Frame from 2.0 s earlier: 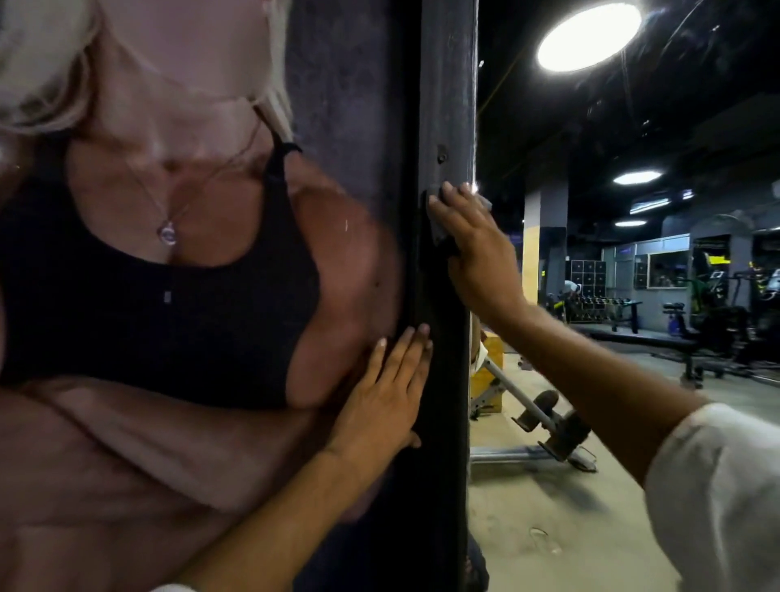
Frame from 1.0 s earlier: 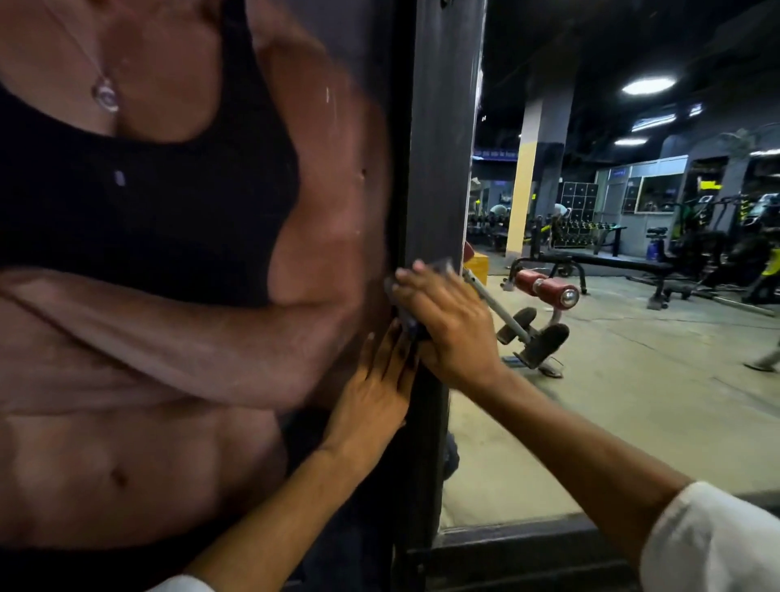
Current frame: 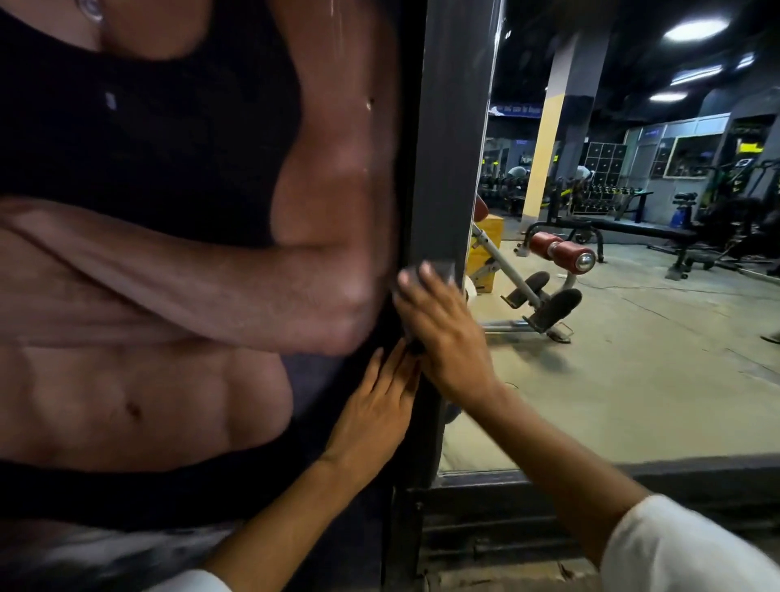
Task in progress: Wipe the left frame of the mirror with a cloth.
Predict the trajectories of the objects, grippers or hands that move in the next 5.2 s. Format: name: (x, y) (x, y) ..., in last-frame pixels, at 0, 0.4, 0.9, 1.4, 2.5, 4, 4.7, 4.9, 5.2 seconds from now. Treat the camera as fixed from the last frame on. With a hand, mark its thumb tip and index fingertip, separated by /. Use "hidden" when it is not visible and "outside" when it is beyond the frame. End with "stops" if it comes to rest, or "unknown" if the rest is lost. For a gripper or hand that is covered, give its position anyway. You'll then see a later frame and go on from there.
small grey cloth: (420, 290) (457, 252) (450, 384) (412, 431) (427, 468) (442, 491) (443, 480) (502, 473) (447, 480)
left hand: (398, 412)/(400, 352) (401, 458)/(415, 391) (396, 466)/(412, 394) (374, 530)/(390, 455) (400, 559)/(397, 492) (396, 530)/(410, 479) (411, 493)/(435, 461) (406, 494)/(439, 467) (402, 493)/(438, 465)
right hand: (416, 325)/(401, 285) (474, 267)/(461, 225) (460, 398)/(448, 357) (418, 464)/(402, 431) (427, 497)/(425, 453) (442, 493)/(444, 477) (444, 516)/(433, 482) (498, 494)/(506, 467) (447, 516)/(439, 482)

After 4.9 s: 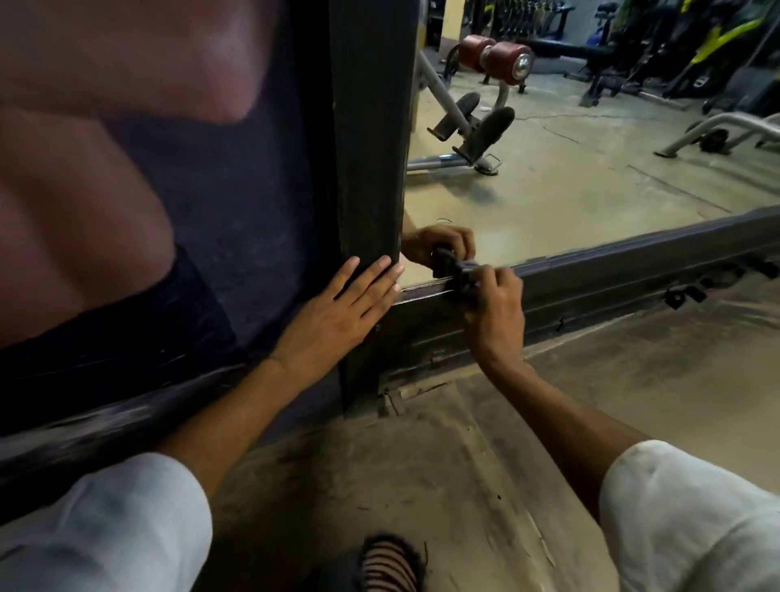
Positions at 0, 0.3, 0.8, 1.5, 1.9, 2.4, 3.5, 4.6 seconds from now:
small grey cloth: (467, 276) (408, 293) (401, 315) (458, 279) (442, 312) (502, 274) (483, 278) (518, 270)
left hand: (362, 318)/(399, 277) (356, 319)/(397, 277) (352, 327)/(393, 281) (402, 329)/(443, 284) (403, 318)/(442, 288) (444, 316)/(477, 266) (434, 325)/(463, 272) (441, 316)/(478, 274)
right hand: (463, 299)/(472, 268) (412, 329)/(400, 297) (399, 335)/(399, 319) (456, 306)/(460, 282) (436, 335)/(440, 315) (498, 290)/(508, 270) (467, 315)/(473, 282) (512, 300)/(519, 273)

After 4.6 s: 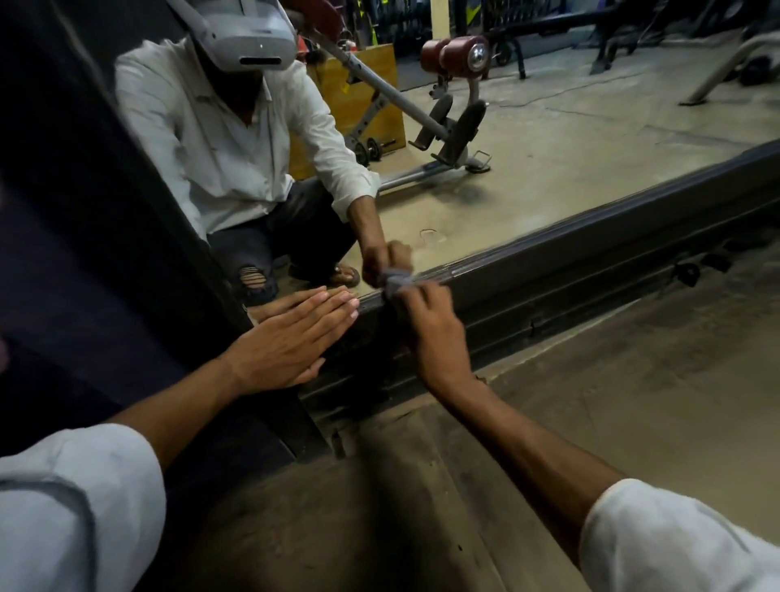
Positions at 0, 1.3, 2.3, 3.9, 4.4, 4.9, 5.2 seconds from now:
small grey cloth: (400, 287) (490, 279) (476, 282) (547, 257) (532, 238) (532, 253) (549, 259)
left hand: (327, 351)/(352, 300) (384, 328)/(414, 290) (436, 301)/(466, 268) (436, 298)/(466, 269) (488, 289)/(523, 244) stops
right hand: (401, 322)/(400, 291) (488, 293)/(498, 275) (477, 299)/(484, 280) (546, 271)/(557, 256) (536, 259)/(536, 236) (528, 275)/(538, 252) (542, 277)/(555, 257)

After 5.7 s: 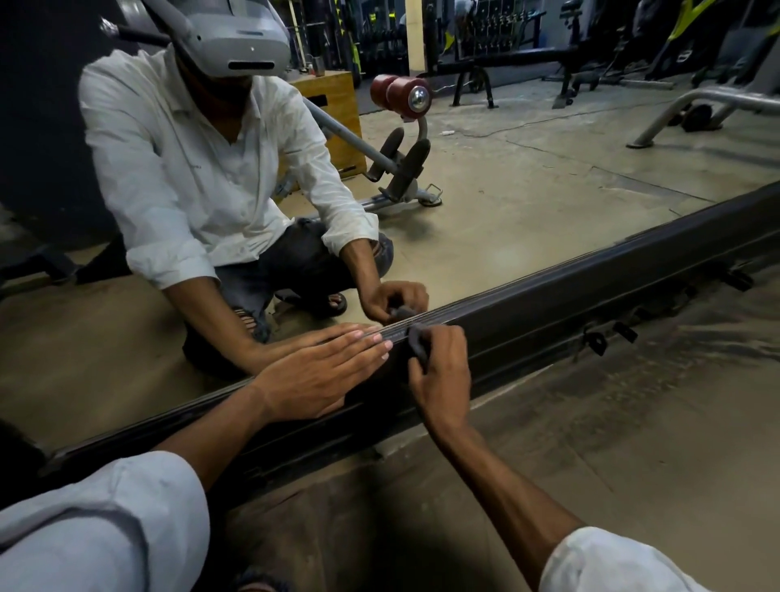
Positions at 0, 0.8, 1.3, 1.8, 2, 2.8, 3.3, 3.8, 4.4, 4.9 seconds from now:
small grey cloth: (417, 342) (434, 321) (452, 344) (498, 292) (448, 316) (470, 344) (498, 297) (563, 277) (535, 289) (519, 305)
left hand: (346, 381)/(383, 342) (390, 366)/(425, 325) (390, 360)/(425, 327) (388, 361)/(424, 328) (390, 360)/(427, 325) (443, 343)/(478, 304) (449, 346)/(478, 303) (446, 342)/(479, 302) (477, 336)/(512, 295) (474, 338)/(510, 295)
right hand: (417, 362)/(424, 342) (435, 347)/(437, 317) (451, 357)/(459, 346) (504, 310)/(507, 290) (456, 333)/(454, 316) (467, 356)/(472, 346) (502, 320)/(508, 296) (559, 290)/(567, 273) (534, 306)/(544, 289) (529, 326)/(527, 310)

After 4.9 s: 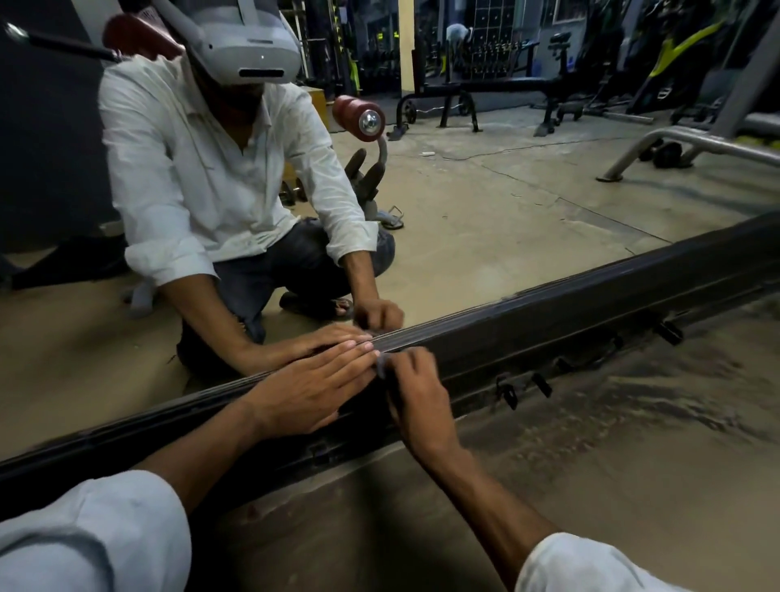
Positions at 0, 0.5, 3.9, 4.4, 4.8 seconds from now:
small grey cloth: (383, 365) (453, 324) hidden (574, 283) (559, 306)
left hand: (336, 398)/(374, 353) (403, 383)/(434, 344) unknown
right hand: (393, 390)/(390, 372) (461, 342)/(456, 317) unknown

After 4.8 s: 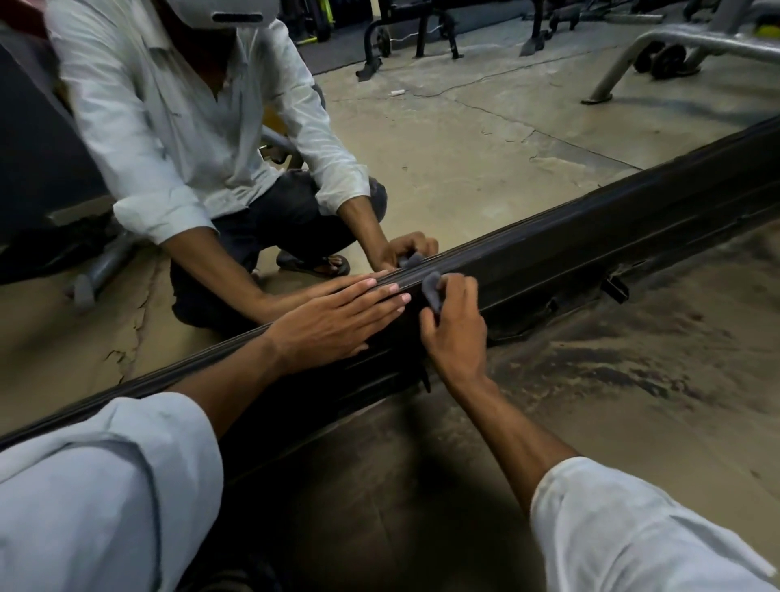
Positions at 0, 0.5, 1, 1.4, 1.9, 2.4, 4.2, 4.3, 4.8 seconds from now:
small grey cloth: (433, 290) (476, 277) (461, 256) (469, 279) (538, 253) (495, 247) (525, 255) (557, 236) (582, 211)
left hand: (370, 337)/(400, 296) (394, 326)/(431, 288) (407, 320)/(446, 275) (400, 319)/(444, 278) (411, 318)/(451, 281) (445, 312)/(475, 259) (474, 285)/(510, 244) (490, 282)/(528, 241) (495, 280)/(530, 242)
right hand: (427, 308)/(441, 288) (469, 291)/(484, 278) (460, 279)/(463, 248) (466, 300)/(477, 272) (526, 269)/(541, 253) (495, 269)/(495, 236) (541, 276)/(541, 253) (560, 259)/(566, 236) (586, 236)/(592, 205)

